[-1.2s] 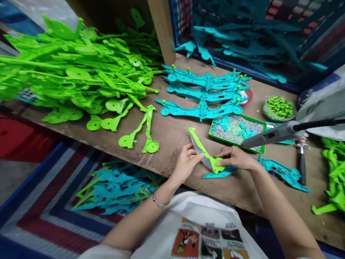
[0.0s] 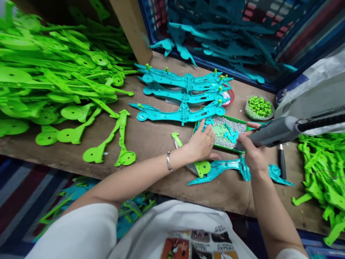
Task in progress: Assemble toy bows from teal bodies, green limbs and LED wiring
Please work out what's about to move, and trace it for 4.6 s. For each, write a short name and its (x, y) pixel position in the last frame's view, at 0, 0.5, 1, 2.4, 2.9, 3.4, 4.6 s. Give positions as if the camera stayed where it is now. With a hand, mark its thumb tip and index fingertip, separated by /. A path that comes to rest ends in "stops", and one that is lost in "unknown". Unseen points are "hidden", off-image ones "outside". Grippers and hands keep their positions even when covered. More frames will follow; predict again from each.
grey electric screwdriver: (272, 133) (268, 120) (251, 122) hidden (251, 146) (247, 127) hidden
left hand: (225, 159)/(223, 135) (226, 158)/(227, 145) (188, 143)/(198, 136) (200, 179)/(203, 162) (201, 180)/(204, 160) (203, 181)/(211, 168) (206, 182)/(211, 171)
right hand: (241, 135)/(246, 127) (239, 117)/(242, 115) (229, 121)/(234, 117) unknown

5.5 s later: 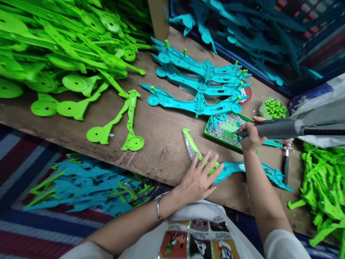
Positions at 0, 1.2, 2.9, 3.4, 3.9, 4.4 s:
grey electric screwdriver: (276, 129) (216, 118) hidden (231, 114) (320, 149) (289, 138)
left hand: (216, 186)/(223, 166) (214, 181)/(216, 167) (215, 181)/(217, 166) (214, 182)/(219, 165) (188, 169)/(201, 156) (195, 171)/(205, 155)
right hand: (250, 122)/(255, 120) (187, 116)/(191, 121) unknown

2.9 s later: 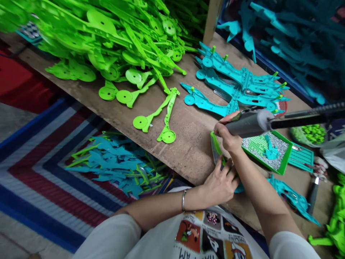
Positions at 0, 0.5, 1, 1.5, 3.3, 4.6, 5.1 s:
grey electric screwdriver: hidden (291, 134) outside (334, 166) stops
green plastic bow limb: hidden hidden hidden hidden outside (314, 216) (324, 227)
left hand: (235, 190)/(239, 175) (233, 190)/(242, 175) (212, 171)/(226, 161) (219, 175)/(231, 161) (246, 192)/(264, 182) (268, 200)/(277, 203) (266, 203)/(273, 204)

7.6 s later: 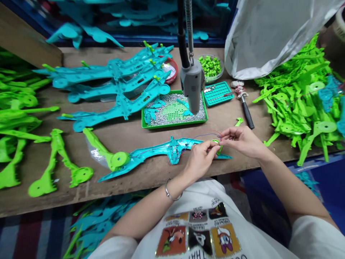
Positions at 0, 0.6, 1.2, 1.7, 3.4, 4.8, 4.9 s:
thin red LED wire: (206, 135) (195, 165) (191, 170) (191, 173) (189, 174) hidden hidden
left hand: (219, 147)/(220, 148) (220, 168)/(218, 147) (226, 172)/(223, 152) (226, 171)/(223, 156) unknown
right hand: (219, 143)/(219, 138) (223, 144)/(220, 141) (223, 146)/(220, 147) (223, 146)/(219, 148) (229, 149)/(224, 147) (233, 143)/(235, 144) (234, 142)/(235, 141)

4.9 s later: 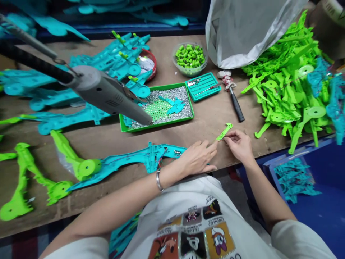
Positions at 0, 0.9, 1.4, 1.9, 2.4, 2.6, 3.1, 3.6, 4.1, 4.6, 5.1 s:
thin red LED wire: hidden hidden hidden hidden (168, 179) (168, 179) (168, 173) (168, 172) (163, 159) (161, 157) (162, 153)
left hand: (217, 169)/(211, 154) (217, 170)/(213, 154) (216, 169)/(213, 153) (217, 170)/(211, 155) (218, 171)/(208, 155) (215, 160)/(210, 157) (201, 153)/(200, 156) (201, 151)/(201, 153) (199, 162)/(199, 162) (189, 151)/(188, 155) (188, 154)/(189, 157)
right hand: (225, 138)/(226, 136) (227, 135)/(223, 134) (226, 135)/(225, 132) (227, 140)/(221, 134) (220, 148)/(214, 143) (216, 149)/(211, 146) (213, 150)/(208, 151) (211, 150)/(209, 151) (209, 150)/(205, 152) (210, 150)/(201, 153) (207, 152)/(196, 149)

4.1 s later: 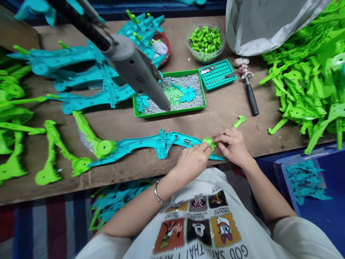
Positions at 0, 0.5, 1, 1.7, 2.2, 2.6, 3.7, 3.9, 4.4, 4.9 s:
thin red LED wire: (172, 145) (171, 143) (172, 140) (192, 141) hidden hidden (192, 145) stops
translucent plastic blade: hidden hidden hidden hidden hidden hidden hidden (265, 55) (229, 153) (222, 141)
left hand: (207, 152)/(208, 153) (198, 141)/(197, 145) (197, 144)/(197, 147) (188, 143)/(189, 145) (191, 140)/(191, 137) (184, 138)/(186, 131) (160, 139)/(160, 131) (182, 143)/(179, 126) (210, 167)/(210, 150) (187, 154)/(195, 134)
right hand: (218, 141)/(214, 143) (219, 142)/(210, 144) (217, 143)/(206, 139) (208, 146)/(196, 144) (207, 146)/(197, 145) (201, 148)/(190, 145) (268, 5)/(277, 23) (290, 45)/(293, 40) (230, 152)/(230, 144) (222, 140)/(225, 135)

